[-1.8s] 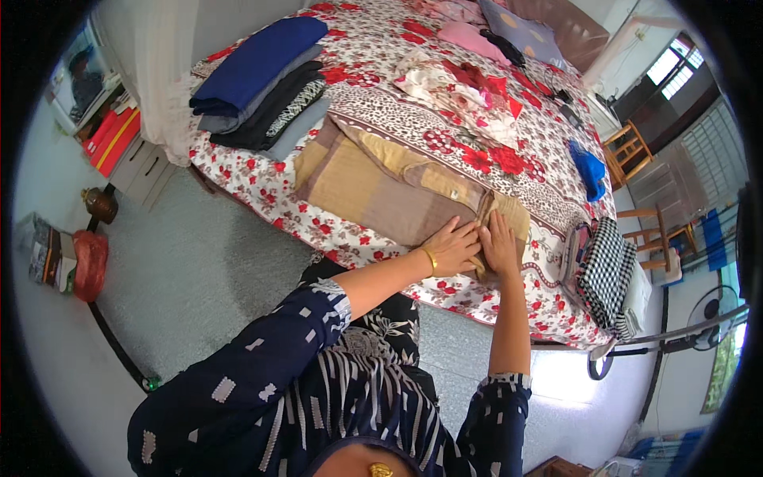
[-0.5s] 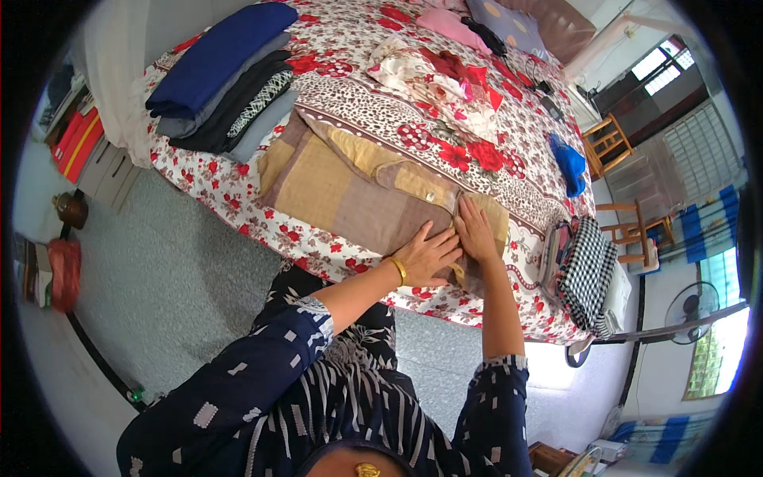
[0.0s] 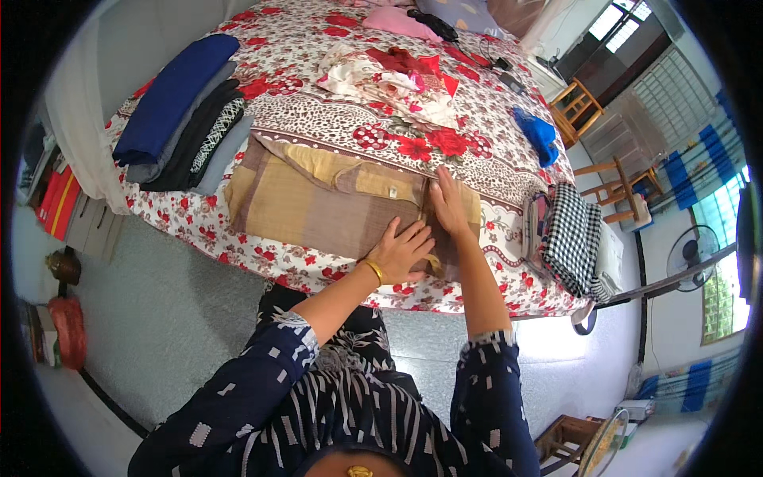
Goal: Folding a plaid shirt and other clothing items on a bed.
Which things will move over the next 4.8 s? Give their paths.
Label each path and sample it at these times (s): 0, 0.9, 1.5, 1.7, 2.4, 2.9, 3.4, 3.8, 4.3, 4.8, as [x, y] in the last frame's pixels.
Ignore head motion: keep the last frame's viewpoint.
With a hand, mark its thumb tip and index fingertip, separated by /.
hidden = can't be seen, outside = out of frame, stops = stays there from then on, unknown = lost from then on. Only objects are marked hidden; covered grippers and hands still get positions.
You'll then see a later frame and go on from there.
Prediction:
tan and brown plaid shirt: [358, 206] [357, 210] [357, 210] [364, 211] [357, 208] [355, 201] [349, 196] [351, 190] [351, 193] [357, 198]
left hand: [423, 275]/[430, 241] [420, 275]/[429, 241] [418, 271]/[427, 237] [431, 262]/[437, 231] [449, 259]/[451, 225] [360, 238]/[354, 206] [253, 206]/[235, 205] [265, 201]/[258, 199] [264, 205]/[255, 199] [270, 211]/[255, 197]
right hand: [430, 188]/[437, 170] [447, 180]/[456, 166] [476, 239]/[482, 228] [491, 248]/[488, 254] [478, 246]/[478, 253] [484, 248]/[485, 253] [351, 185]/[348, 170] [288, 126]/[295, 122] [274, 137]/[282, 131] [264, 141]/[280, 137]

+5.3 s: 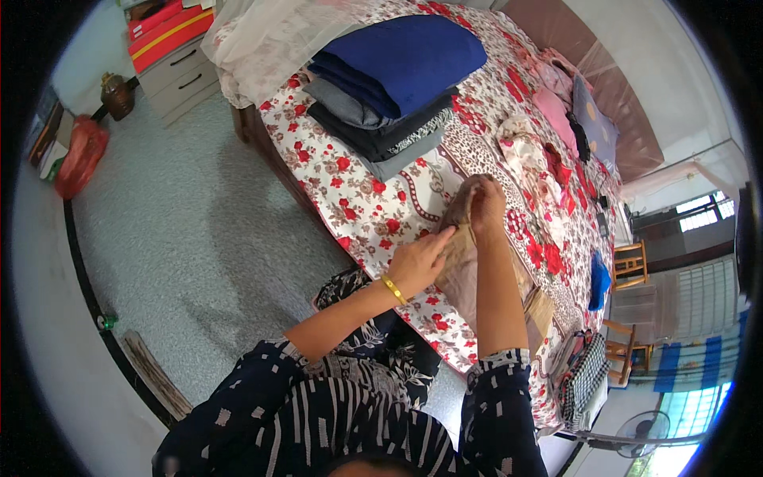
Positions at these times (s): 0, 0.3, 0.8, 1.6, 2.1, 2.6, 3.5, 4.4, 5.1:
tan and brown plaid shirt: [489, 280] [490, 285] [492, 291] stops
left hand: [443, 256]/[452, 228] [450, 285]/[466, 271] [455, 288]/[464, 275] unknown
right hand: [480, 179]/[480, 178] [515, 229]/[505, 231] [510, 246]/[513, 244] [487, 257]/[487, 263] [500, 243]/[501, 249] [471, 212]/[479, 208] [480, 243]/[500, 233] [449, 271]/[474, 259] [451, 247]/[478, 239]

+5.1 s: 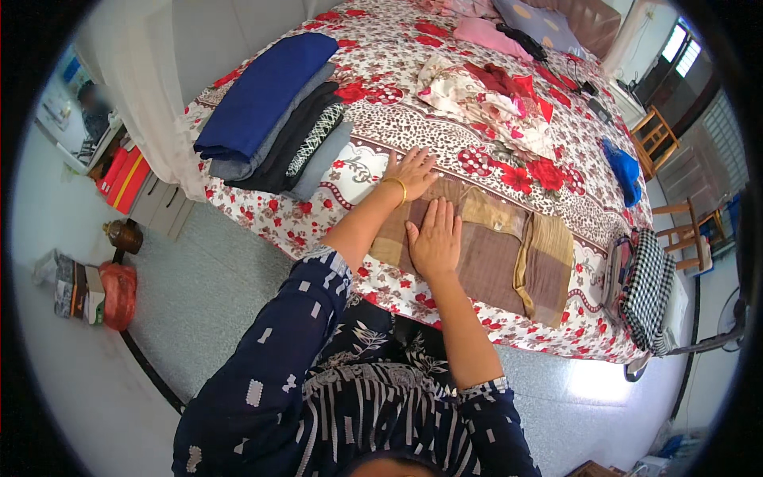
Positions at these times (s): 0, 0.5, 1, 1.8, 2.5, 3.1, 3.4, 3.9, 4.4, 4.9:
tan and brown plaid shirt: [477, 246] [477, 246] [477, 246] [477, 246] [477, 246] [477, 246] [482, 248] [482, 241] [508, 249] [510, 253]
left hand: [434, 174]/[431, 155] [423, 174]/[421, 152] [419, 211]/[421, 184] [419, 205]/[417, 182] [402, 222]/[403, 195] [408, 230]/[405, 203] [385, 214]/[372, 196] [415, 218]/[405, 199] [490, 258]/[498, 223] [503, 276]/[512, 252]
right hand: [410, 223]/[436, 200] [410, 220]/[435, 197] [411, 203]/[427, 182] [431, 195]/[452, 180] [430, 188]/[448, 166] [428, 235]/[453, 212] [435, 227]/[459, 203] [442, 189]/[450, 180] [501, 197]/[489, 197] [515, 213]/[524, 198]

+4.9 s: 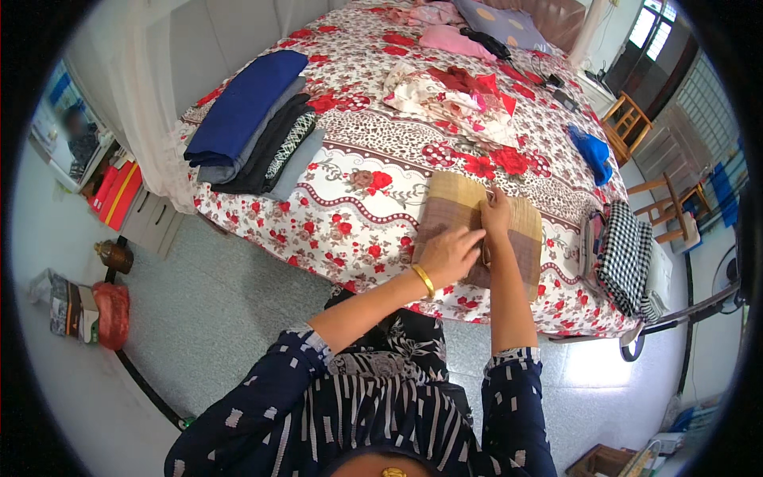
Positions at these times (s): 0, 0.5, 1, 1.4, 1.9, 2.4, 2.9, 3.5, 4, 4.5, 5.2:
left hand: [473, 254]/[479, 231] [457, 207]/[454, 186] [458, 207]/[460, 186] [457, 205]/[454, 181] [429, 220]/[433, 188] [416, 259]/[417, 222] [404, 256]/[418, 231] [450, 253]/[449, 230] [452, 254]/[452, 228] [448, 255]/[453, 224] [443, 233]/[444, 217]
right hand: [483, 199]/[491, 185] [473, 219]/[477, 205] [450, 234]/[461, 215] [434, 245]/[458, 222] [439, 242]/[459, 219] [439, 241]/[459, 218] [442, 243]/[462, 220] [418, 214]/[423, 198] [420, 183]/[434, 164] [442, 203]/[461, 189] [438, 243]/[458, 217]

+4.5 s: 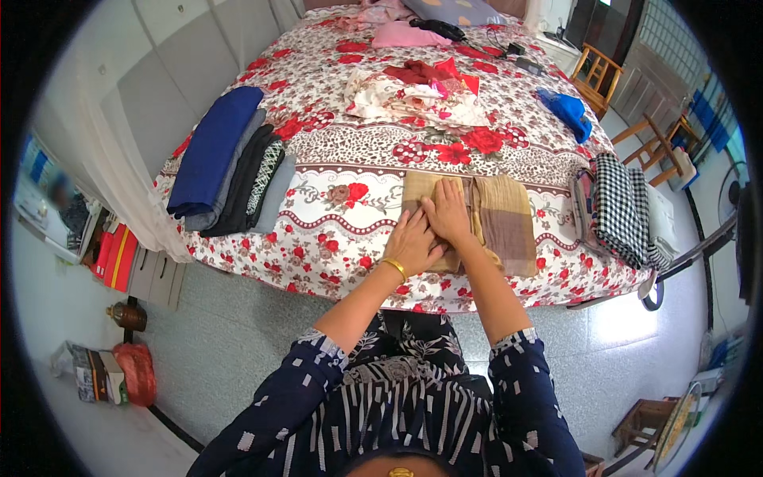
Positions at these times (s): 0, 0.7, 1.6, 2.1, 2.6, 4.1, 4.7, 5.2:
tan and brown plaid shirt: [469, 223] [469, 223] [466, 223] [465, 218] [439, 216] [434, 220] stops
left hand: [441, 249]/[439, 217] [430, 229]/[429, 212] [480, 250]/[479, 220] [455, 185]/[457, 186] [447, 172]/[454, 176] [486, 208]/[483, 186] [470, 202]/[474, 184] [451, 237]/[455, 204]
right hand: [424, 199]/[441, 180] [428, 240]/[442, 209] [538, 263]/[536, 263] [505, 227]/[511, 216] [444, 259]/[439, 240] [440, 241]/[445, 219] [425, 273]/[425, 241] [454, 299]/[448, 285]

